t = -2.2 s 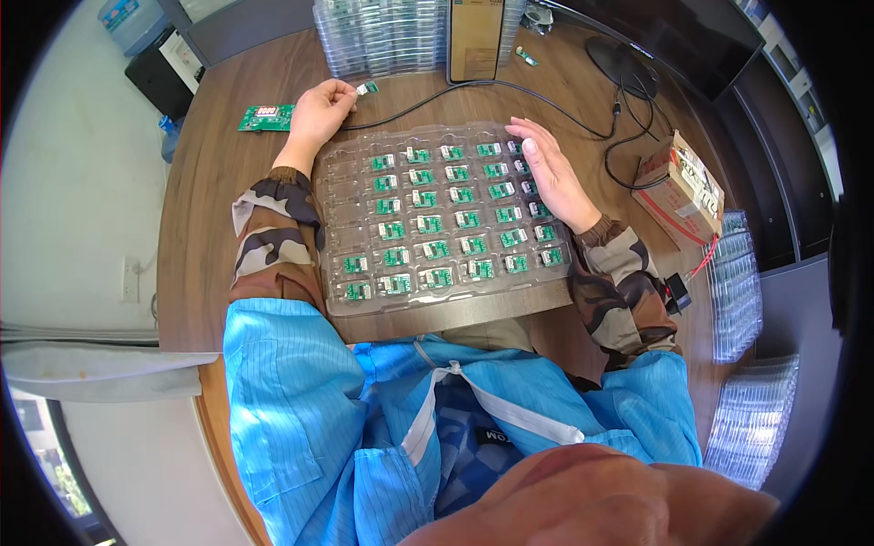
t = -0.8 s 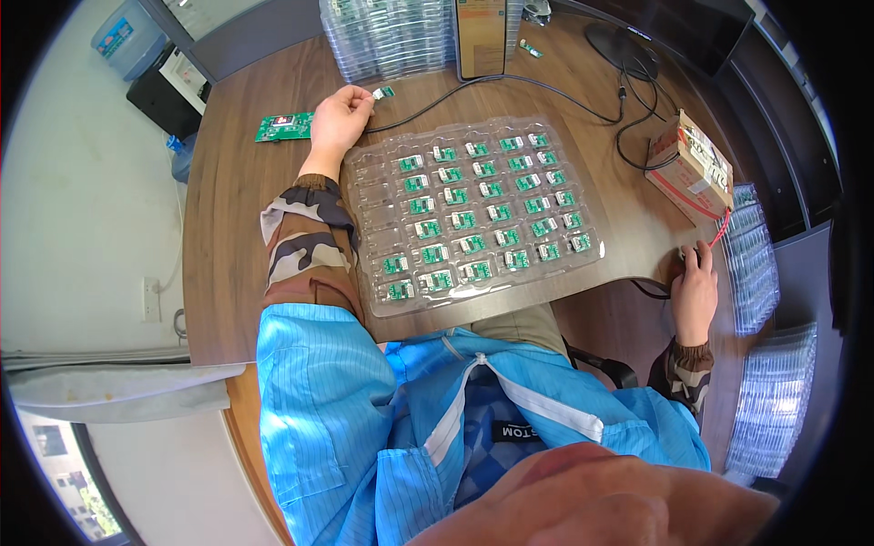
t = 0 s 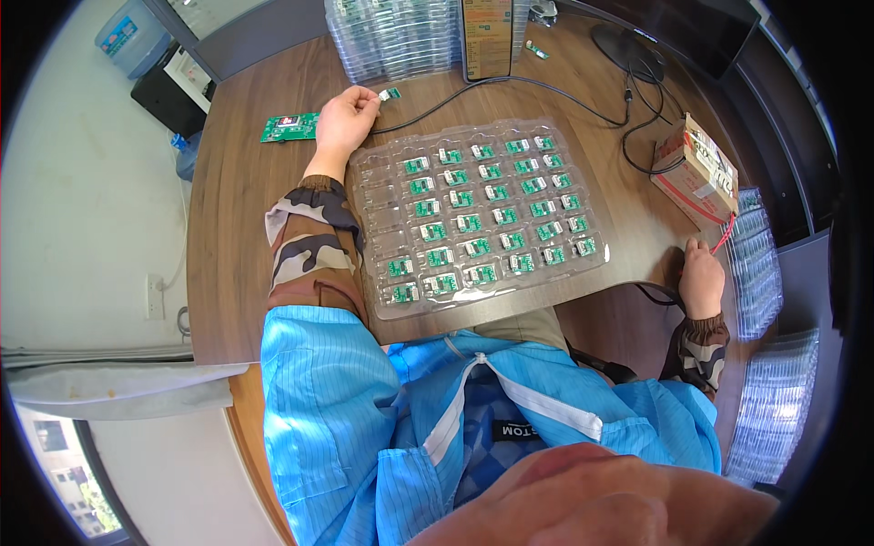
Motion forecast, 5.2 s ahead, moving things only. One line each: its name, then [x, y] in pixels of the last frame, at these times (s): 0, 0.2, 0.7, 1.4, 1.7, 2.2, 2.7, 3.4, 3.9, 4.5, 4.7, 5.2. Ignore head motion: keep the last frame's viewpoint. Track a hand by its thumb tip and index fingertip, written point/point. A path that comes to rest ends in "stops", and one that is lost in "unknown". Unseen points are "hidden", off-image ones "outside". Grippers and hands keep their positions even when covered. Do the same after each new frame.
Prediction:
small green circuit module: [391, 93] [391, 94] [391, 95] [392, 94] [392, 94] [392, 94] [392, 94] [396, 93] [397, 93] [445, 81] [461, 78] [485, 101]

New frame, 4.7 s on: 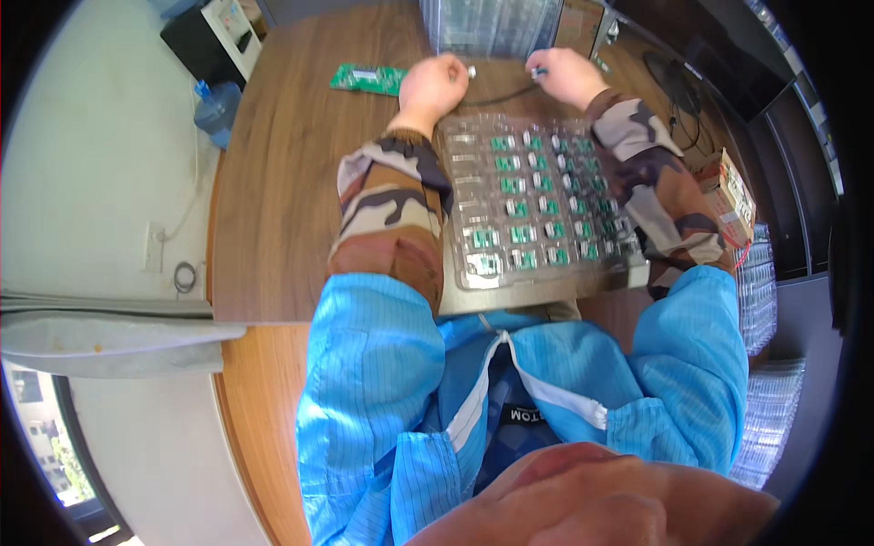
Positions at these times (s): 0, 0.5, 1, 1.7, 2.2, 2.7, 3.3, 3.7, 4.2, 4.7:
small green circuit module: [538, 72] [567, 100] stops
small green circuit module: [485, 238] [485, 238] [485, 240] [495, 66] [486, 64] [482, 60] [476, 61] [484, 66] [468, 68] [464, 72]
right hand: [541, 73]/[532, 70] [521, 172]/[512, 162] [502, 242]/[490, 227] [496, 53]/[491, 59] [491, 62]/[491, 63] [489, 55]/[488, 58] [483, 60]/[479, 61] [502, 74]/[503, 67] [711, 284]/[719, 266] [707, 287]/[708, 275]

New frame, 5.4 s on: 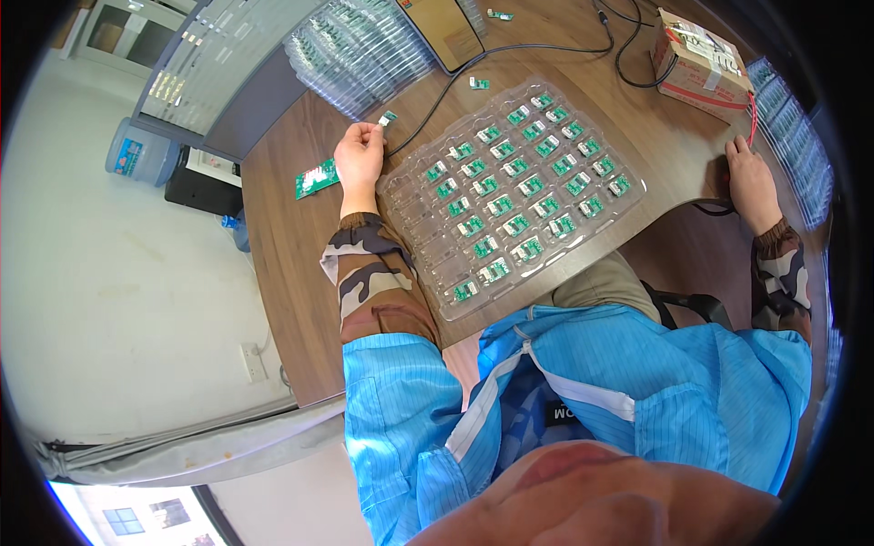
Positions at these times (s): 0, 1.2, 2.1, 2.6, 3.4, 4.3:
small green circuit module: [389, 117] [383, 126] [391, 122] [395, 120] [366, 134] hidden
white test cable connector: [384, 121] [378, 131] [386, 126] [390, 124] [361, 138] hidden
right hand: [740, 169]/[735, 154] [657, 77]/[663, 61] [467, 74]/[460, 59] [478, 83]/[472, 71] [768, 75]/[762, 69] [751, 71]/[757, 73]

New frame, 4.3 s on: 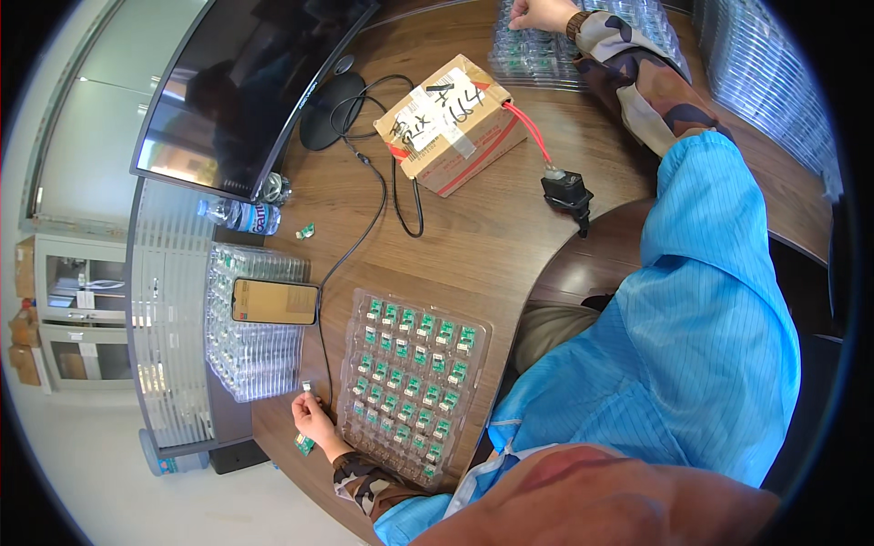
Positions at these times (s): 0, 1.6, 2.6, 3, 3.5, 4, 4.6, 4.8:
right hand: [514, 23]/[520, 16] [374, 279]/[356, 267] stops

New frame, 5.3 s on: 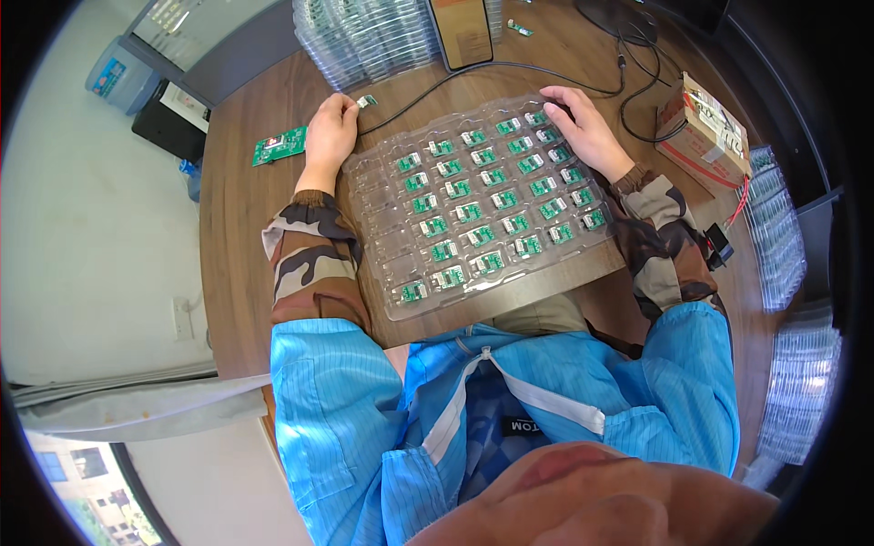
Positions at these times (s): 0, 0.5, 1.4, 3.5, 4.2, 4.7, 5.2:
right hand: [549, 109]/[547, 93] [623, 149]/[609, 141] [710, 236]/[709, 222] [711, 233]/[710, 224] [712, 236]/[710, 223] [633, 139]/[632, 130] [386, 87]/[382, 80]

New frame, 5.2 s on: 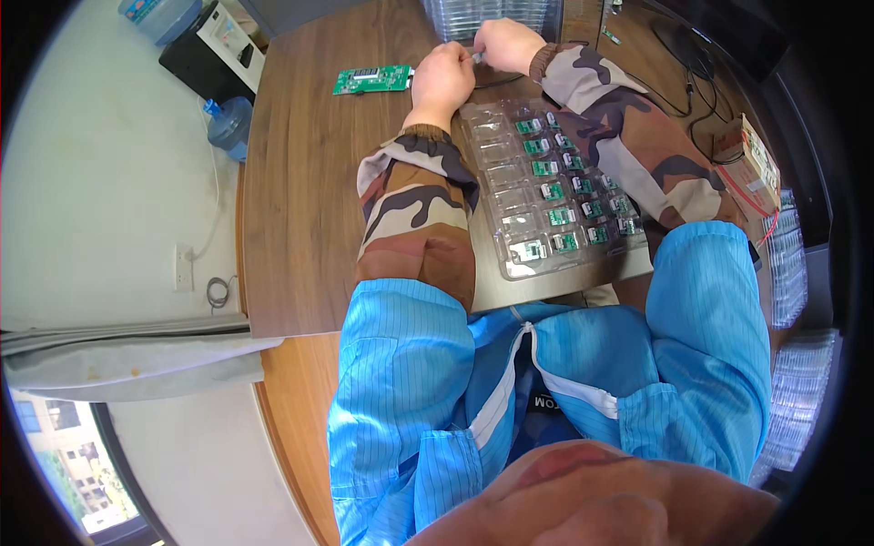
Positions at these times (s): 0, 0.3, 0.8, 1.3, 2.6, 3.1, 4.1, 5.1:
small green circuit module: [479, 57] [507, 48] hidden hidden hidden hidden [563, 84] [563, 84]
small green circuit module: [531, 250] [531, 250] [531, 250] [527, 253] [487, 44] [489, 50] [493, 58] [470, 65]
right hand: [490, 54]/[484, 47] [516, 40]/[520, 43] [558, 164]/[551, 156] [551, 269]/[536, 247] [488, 44]/[489, 45] [487, 50]/[484, 46] [744, 235]/[750, 218] [738, 260]/[738, 249]

